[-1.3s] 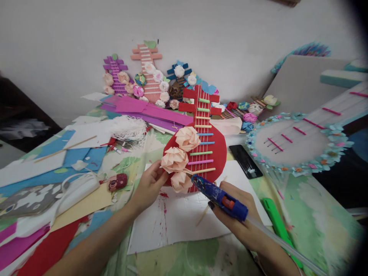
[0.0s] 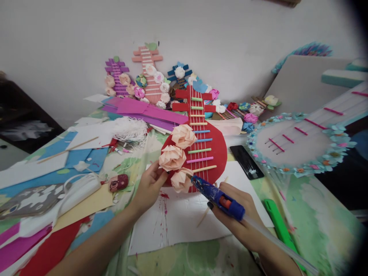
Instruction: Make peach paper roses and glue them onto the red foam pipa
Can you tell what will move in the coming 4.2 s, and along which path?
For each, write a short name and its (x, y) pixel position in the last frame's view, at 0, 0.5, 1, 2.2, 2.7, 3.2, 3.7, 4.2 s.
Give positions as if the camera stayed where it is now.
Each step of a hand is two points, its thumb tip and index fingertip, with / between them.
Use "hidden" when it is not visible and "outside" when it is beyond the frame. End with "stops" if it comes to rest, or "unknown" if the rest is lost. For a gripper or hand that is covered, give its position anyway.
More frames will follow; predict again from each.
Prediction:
red foam pipa with peach roses: (197, 150) (198, 153) (207, 160) (206, 160) (206, 158) (190, 144) stops
blue hot glue gun: (220, 199) (245, 197) (226, 190) (223, 200) (235, 199) (223, 200) (216, 197) (214, 196)
left hand: (172, 169)/(171, 162) (174, 170)/(173, 163) (181, 179)/(181, 170) (180, 178)/(180, 170) (179, 177)/(179, 169) (169, 169)/(166, 162) stops
right hand: (214, 206)/(220, 210) (221, 197)/(222, 195) (206, 195)/(205, 174) (209, 199)/(206, 190) (215, 196)/(213, 188) (212, 201)/(218, 201) (208, 199)/(212, 200) (209, 198)/(210, 197)

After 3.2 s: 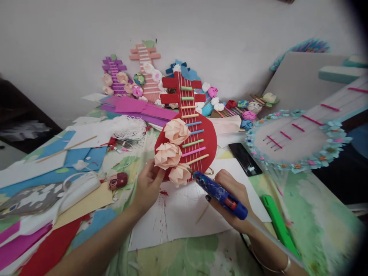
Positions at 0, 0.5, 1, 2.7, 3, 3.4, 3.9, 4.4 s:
red foam pipa with peach roses: (189, 141) (190, 142) (190, 141) (199, 153) (203, 156) stops
blue hot glue gun: (221, 195) (214, 193) (212, 192) hidden (225, 187) (225, 188) (223, 188) (219, 192)
left hand: (168, 166)/(165, 159) (168, 167)/(167, 161) (168, 167)/(166, 161) (174, 171)/(174, 163) (176, 174)/(178, 167) stops
right hand: (210, 196)/(216, 197) (206, 195)/(210, 196) (207, 194)/(209, 192) unknown

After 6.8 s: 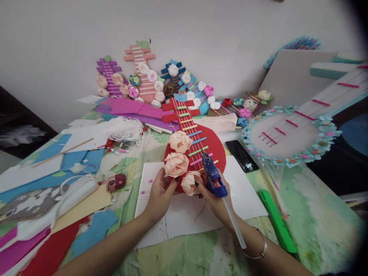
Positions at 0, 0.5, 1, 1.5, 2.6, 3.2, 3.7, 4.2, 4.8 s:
red foam pipa with peach roses: (194, 150) (196, 151) (197, 151) (198, 151) (205, 159) (208, 157) (207, 157) (207, 156) (204, 160)
blue hot glue gun: (213, 176) (211, 179) (212, 179) (212, 179) (214, 183) (211, 189) (211, 189) (211, 190) (214, 187)
left hand: (179, 177)/(175, 168) (182, 179)/(177, 171) (184, 182)/(178, 176) (183, 181)/(179, 175) (186, 181)/(184, 171) (186, 183)/(185, 174) (187, 182)/(185, 171) (186, 182)/(185, 172) (184, 180)/(182, 170)
right hand: (197, 183)/(202, 174) (195, 187)/(202, 176) (196, 187)/(203, 176) (195, 186)/(202, 176) (202, 188)/(207, 178) (198, 191)/(205, 182) (199, 191)/(205, 180) (201, 189)/(205, 182) (202, 191)/(208, 182)

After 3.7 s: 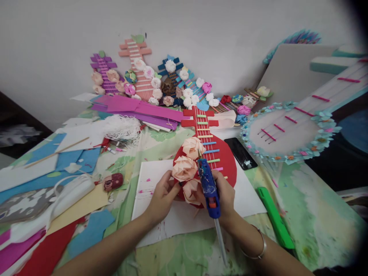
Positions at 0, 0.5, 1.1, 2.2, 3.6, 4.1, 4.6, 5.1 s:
red foam pipa with peach roses: (205, 155) (205, 155) (202, 158) (202, 183) (201, 176) stops
blue hot glue gun: (209, 188) (209, 188) (212, 186) (230, 168) (213, 184) stops
left hand: (184, 181)/(183, 170) (184, 181)/(183, 171) (182, 178)/(180, 169) (171, 175)/(167, 164) (173, 173)/(179, 174) stops
right hand: (197, 190)/(203, 178) (199, 187)/(203, 180) (200, 190)/(206, 180) (216, 175)/(217, 169) (205, 185)/(200, 176) (205, 184)/(198, 174) (205, 184)/(198, 174) (206, 185)/(200, 178)

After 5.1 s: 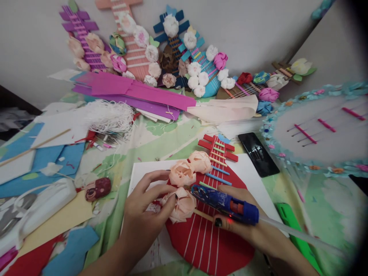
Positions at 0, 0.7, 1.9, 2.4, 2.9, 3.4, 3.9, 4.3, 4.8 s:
red foam pipa with peach roses: (210, 202) (211, 202) (215, 212) (183, 128) (174, 131) (176, 138) (187, 149) (182, 147) (178, 142)
blue hot glue gun: (225, 204) (242, 208) hidden hidden hidden (325, 232) stops
left hand: (171, 191)/(177, 193) (172, 186)/(175, 187) (173, 221)/(182, 195) (145, 163)/(146, 144) (144, 163)/(145, 145) (147, 167)/(146, 147) (154, 176)/(156, 154) (151, 173)/(149, 152) (149, 172)/(145, 153)
right hand: (216, 221)/(208, 203) (229, 226)/(218, 193) unknown

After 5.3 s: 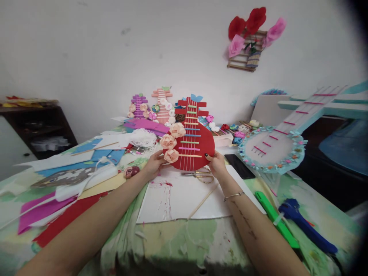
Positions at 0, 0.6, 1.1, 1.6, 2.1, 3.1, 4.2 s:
left hand: (171, 160)/(169, 151) (173, 156)/(169, 150) (173, 156)/(167, 152) (172, 156)/(166, 152) (171, 155)/(166, 152) (171, 155)/(166, 152) (162, 156)/(166, 151)

